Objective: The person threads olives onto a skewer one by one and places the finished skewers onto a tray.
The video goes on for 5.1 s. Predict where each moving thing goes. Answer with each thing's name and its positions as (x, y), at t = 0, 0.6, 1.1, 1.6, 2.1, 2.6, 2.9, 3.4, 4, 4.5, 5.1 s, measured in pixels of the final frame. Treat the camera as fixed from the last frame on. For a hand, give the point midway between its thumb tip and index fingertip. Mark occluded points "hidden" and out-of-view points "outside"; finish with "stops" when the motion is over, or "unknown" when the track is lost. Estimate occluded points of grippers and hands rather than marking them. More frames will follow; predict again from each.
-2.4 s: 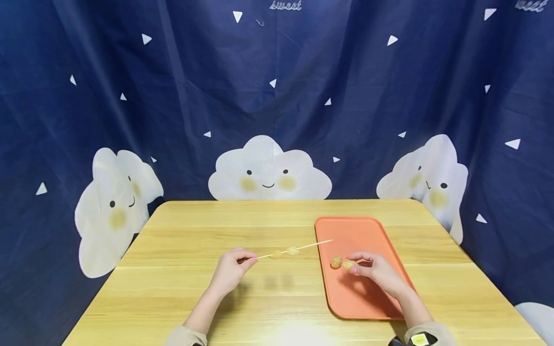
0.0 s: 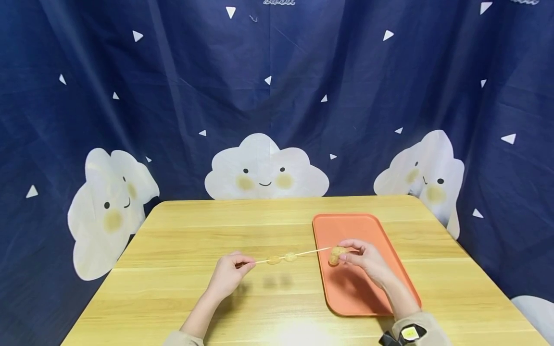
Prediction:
yellow-green olive: (338, 251) (338, 252) (338, 252) (336, 254) (335, 254) (335, 254) (332, 255) (330, 254) (331, 254) (330, 255) (327, 256)
right hand: (337, 254) (340, 252) (339, 254) (336, 257) (335, 257) (333, 257) (330, 258) (328, 259) stops

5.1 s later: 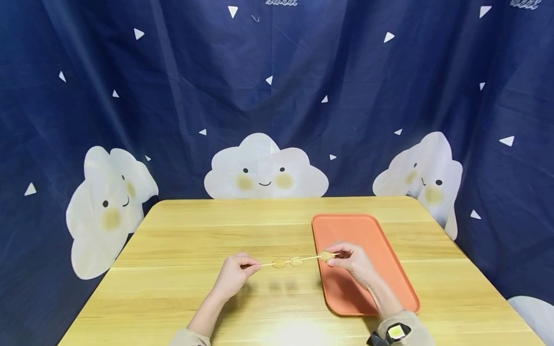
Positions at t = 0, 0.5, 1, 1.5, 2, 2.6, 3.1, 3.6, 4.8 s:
yellow-green olive: (326, 256) (326, 257) (325, 256) (322, 257) (318, 256) (316, 257) (315, 259) (315, 259) (311, 256)

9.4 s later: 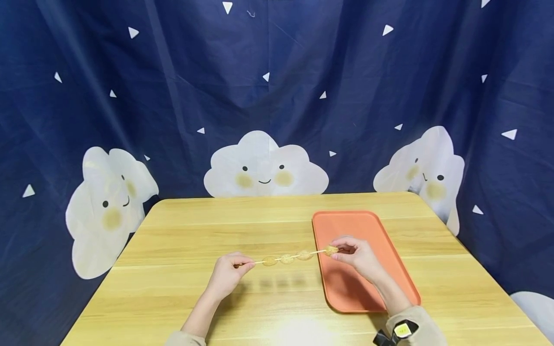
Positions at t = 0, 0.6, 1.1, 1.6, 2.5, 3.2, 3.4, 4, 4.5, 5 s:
wooden skewer with olives: (280, 259) (282, 260) (283, 261) (285, 260) (291, 266) (299, 273) (303, 275) (316, 281) (319, 273) (322, 260)
yellow-green olive: (304, 256) (305, 257) (307, 258) (308, 257) (315, 257) (323, 257) (327, 254) (332, 253) (329, 245) (327, 228)
yellow-green olive: (332, 251) (326, 255) (324, 256) (325, 254) (332, 250) (336, 246) (339, 243) (340, 239) (334, 230) (328, 216)
left hand: (252, 266) (253, 267) (255, 267) (256, 267) (263, 275) (278, 291) (284, 295) (305, 310) (314, 301) (323, 279)
right hand: (330, 253) (324, 258) (323, 259) (324, 257) (331, 251) (337, 247) (338, 244) (343, 240) (359, 245) (399, 258)

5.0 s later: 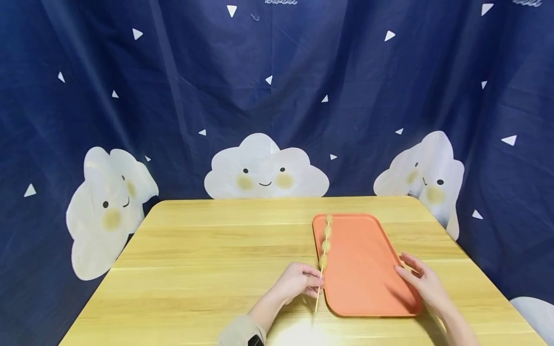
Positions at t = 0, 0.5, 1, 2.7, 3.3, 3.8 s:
wooden skewer with olives: (323, 263) (334, 250) (341, 246) (350, 260) stops
yellow-green olive: (328, 232) (334, 220) (336, 219) (343, 236) stops
yellow-green olive: (329, 219) (333, 209) (334, 209) (340, 225) stops
left hand: (323, 283) (338, 267) (347, 263) (357, 275) (354, 277) (345, 264)
right hand: (399, 262) (416, 283) (414, 288) (414, 289) (417, 292) (417, 285)

